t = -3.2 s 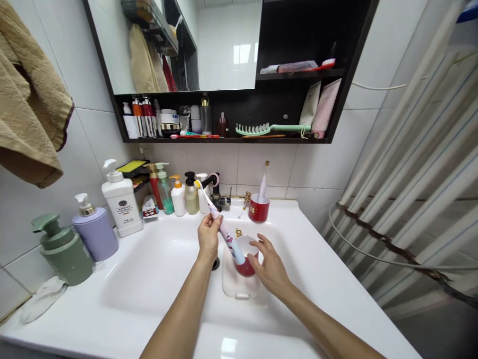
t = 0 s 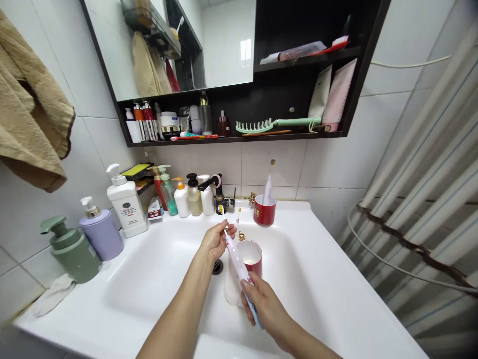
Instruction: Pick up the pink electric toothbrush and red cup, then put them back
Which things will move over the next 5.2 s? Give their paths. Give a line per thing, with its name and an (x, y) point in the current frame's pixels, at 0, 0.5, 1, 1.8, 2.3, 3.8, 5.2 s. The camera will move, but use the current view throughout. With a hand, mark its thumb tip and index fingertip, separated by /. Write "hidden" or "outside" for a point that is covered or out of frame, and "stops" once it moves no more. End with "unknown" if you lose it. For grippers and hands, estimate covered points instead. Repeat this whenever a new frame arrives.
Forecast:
red cup with gold ornament: (251, 259) (251, 259) (251, 259) (251, 259) (250, 269) (301, 220) (301, 219)
red cup with gold ornament: (264, 211) (264, 211) (264, 211) (264, 211) (264, 211) (267, 208) (256, 274)
pink and blue electric toothbrush with cartoon print: (240, 271) (244, 268) (246, 267) (247, 274) (261, 224) (304, 196) (303, 197)
pink and blue electric toothbrush: (268, 190) (268, 190) (268, 190) (268, 190) (268, 190) (268, 190) (259, 241)
white and yellow brush head: (223, 215) (224, 214) (228, 212) (231, 215) (269, 179) (307, 171) (305, 170)
white and yellow brush head: (272, 167) (272, 167) (272, 167) (272, 167) (272, 167) (272, 167) (262, 210)
left hand: (228, 222)/(228, 225) (232, 223)/(230, 226) (236, 222)/(239, 228) (239, 223)/(240, 231) (244, 252)/(246, 248) (294, 213)/(298, 206) (248, 259)/(239, 251)
right hand: (242, 278)/(243, 291) (243, 275)/(242, 281) (244, 273)/(242, 275) (246, 272)/(245, 283) (253, 225)/(254, 225) (302, 195)/(301, 202) (256, 245)/(256, 249)

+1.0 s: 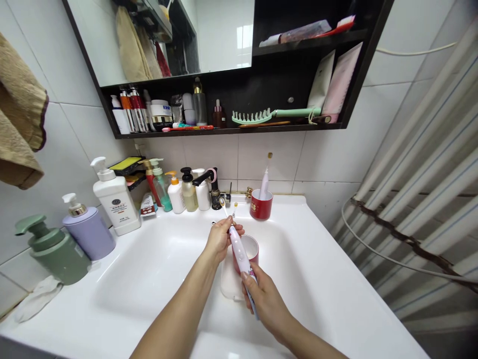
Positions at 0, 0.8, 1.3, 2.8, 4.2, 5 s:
red cup with gold ornament: (248, 253) (248, 253) (247, 264) (298, 214) stops
red cup with gold ornament: (261, 204) (261, 204) (261, 204) (262, 203) (253, 267) (257, 257)
pink and blue electric toothbrush with cartoon print: (243, 262) (244, 270) (258, 219) (302, 190) stops
pink and blue electric toothbrush: (264, 184) (264, 184) (264, 184) (264, 184) (255, 236) (267, 227)
white and yellow brush head: (225, 207) (227, 210) (267, 173) (304, 164) stops
white and yellow brush head: (269, 161) (269, 161) (269, 161) (269, 161) (259, 204) (290, 184)
left hand: (233, 217)/(235, 224) (236, 218)/(237, 226) (241, 248)/(243, 243) (291, 207)/(295, 200) (245, 254)/(236, 246) (232, 247)/(231, 257)
right hand: (241, 270)/(239, 271) (244, 269)/(242, 280) (251, 220)/(251, 220) (299, 189)/(297, 195) (253, 239)/(253, 243) (265, 224)/(264, 229)

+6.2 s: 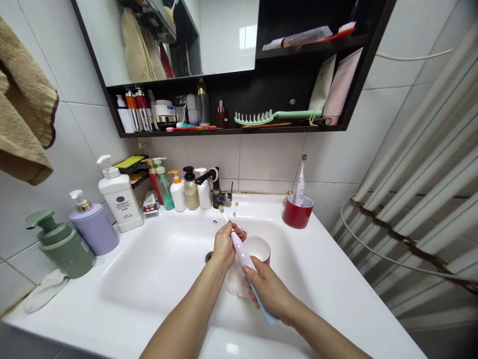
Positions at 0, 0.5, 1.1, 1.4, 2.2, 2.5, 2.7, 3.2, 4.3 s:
pink and blue electric toothbrush: (250, 271) (251, 275) (251, 279) (267, 260) (259, 259) (257, 271) (252, 278) (255, 276) (259, 275)
white and yellow brush head: (224, 214) (224, 216) (217, 215) (243, 203) (244, 207) stops
left hand: (233, 219)/(235, 226) (231, 221)/(234, 227) (222, 221)/(225, 224) (243, 213)/(244, 217) (238, 212)/(239, 213) (232, 214)/(234, 217) (232, 216)/(233, 220) (234, 216)/(236, 220) (244, 220)/(247, 226)
right hand: (244, 265)/(242, 271) (245, 265)/(242, 271) (246, 274)/(244, 281) (262, 249)/(257, 257) (258, 255)/(252, 258) (250, 262)/(249, 270) (246, 267)/(246, 277) (252, 260)/(248, 271) (254, 257)/(251, 269)

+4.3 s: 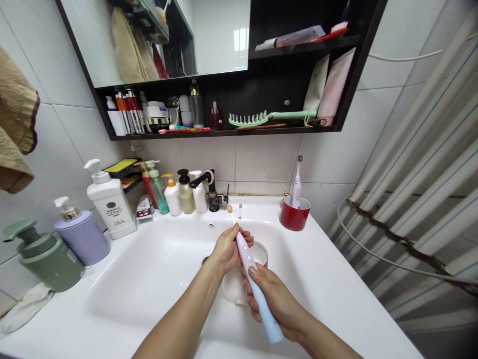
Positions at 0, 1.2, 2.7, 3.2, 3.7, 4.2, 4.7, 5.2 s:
red cup with gold ornament: (294, 213) (294, 213) (294, 213) (294, 213) (293, 214) (281, 243) (248, 265) (248, 260)
red cup with gold ornament: (258, 256) (256, 272) (261, 207) stops
pink and blue electric toothbrush with cartoon print: (297, 191) (297, 191) (297, 191) (297, 191) (297, 191) (291, 216) (239, 245) (243, 251)
pink and blue electric toothbrush: (256, 283) (255, 240) (259, 187) stops
white and yellow brush head: (232, 215) (252, 197) (258, 163) stops
white and yellow brush head: (300, 165) (300, 165) (300, 165) (300, 165) (300, 165) (297, 179) (231, 202) (222, 201)
left hand: (239, 225)/(242, 231) (250, 277)/(255, 268) (259, 189)/(238, 162) (231, 180)/(257, 212) (255, 231)/(259, 253) (259, 227)/(257, 222) (240, 227)/(238, 223) (237, 222)/(234, 223)
right hand: (250, 265)/(247, 277) (252, 234)/(249, 234) (277, 191)/(290, 166) (300, 187)/(285, 216) (292, 209)/(297, 209) (283, 247)/(283, 246) (251, 273)/(250, 275) (251, 263)/(247, 250)

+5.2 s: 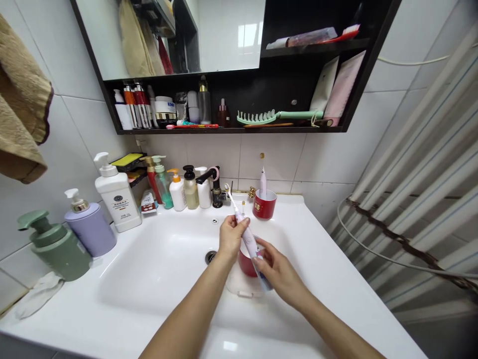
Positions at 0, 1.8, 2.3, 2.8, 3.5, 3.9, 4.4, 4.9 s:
pink and blue electric toothbrush with cartoon print: (250, 245) (265, 248) (273, 243) (274, 245) (261, 263) (258, 262) (261, 261) (262, 264)
white and yellow brush head: (231, 196) (232, 207) (241, 204) stops
white and yellow brush head: (243, 206) (243, 206) (243, 206) (239, 206) (228, 205) (230, 206) (236, 208) (238, 207)
right hand: (259, 256)/(254, 244) (259, 266)/(257, 272) (263, 264)/(260, 267) (263, 264)/(259, 265) (256, 266)/(253, 274) (254, 272)/(250, 271) (255, 268)/(251, 271) (258, 265)/(253, 272)

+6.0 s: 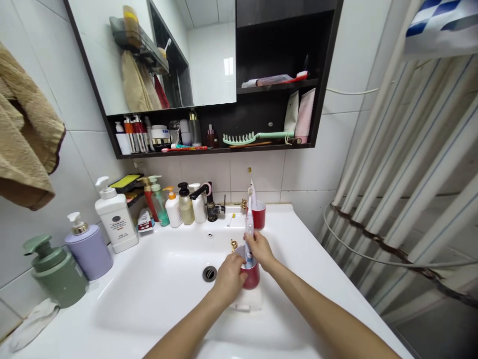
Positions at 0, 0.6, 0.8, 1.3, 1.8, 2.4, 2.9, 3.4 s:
red cup with gold ornament: (250, 273) (281, 249) (291, 235) (285, 222) stops
red cup with gold ornament: (258, 216) (258, 216) (258, 216) (254, 211) (254, 251) (250, 273) (249, 259) (249, 259)
pink and blue electric toothbrush with cartoon print: (249, 237) (278, 221) (289, 207) (285, 197) (284, 201) stops
pink and blue electric toothbrush: (252, 195) (252, 195) (252, 195) (252, 195) (251, 226) (248, 238) (256, 293) (245, 282)
white and yellow brush head: (250, 175) (250, 175) (250, 175) (250, 175) (249, 197) (253, 199) (229, 229) (215, 227)
white and yellow brush head: (250, 198) (278, 187) (288, 179) (284, 177) stops
left hand: (243, 274)/(249, 267) (278, 249)/(281, 252) (288, 232)/(291, 234) (272, 217)/(275, 209) (252, 252)/(255, 251) (242, 259)/(244, 250) (235, 233)/(239, 236) (220, 229)/(223, 233)
right hand: (245, 232)/(245, 237) (275, 219)/(275, 230) (285, 206)/(285, 214) (284, 199)/(284, 201) (257, 229)/(258, 224) (247, 233)/(247, 237) (247, 259)/(241, 272) (238, 271)/(237, 281)

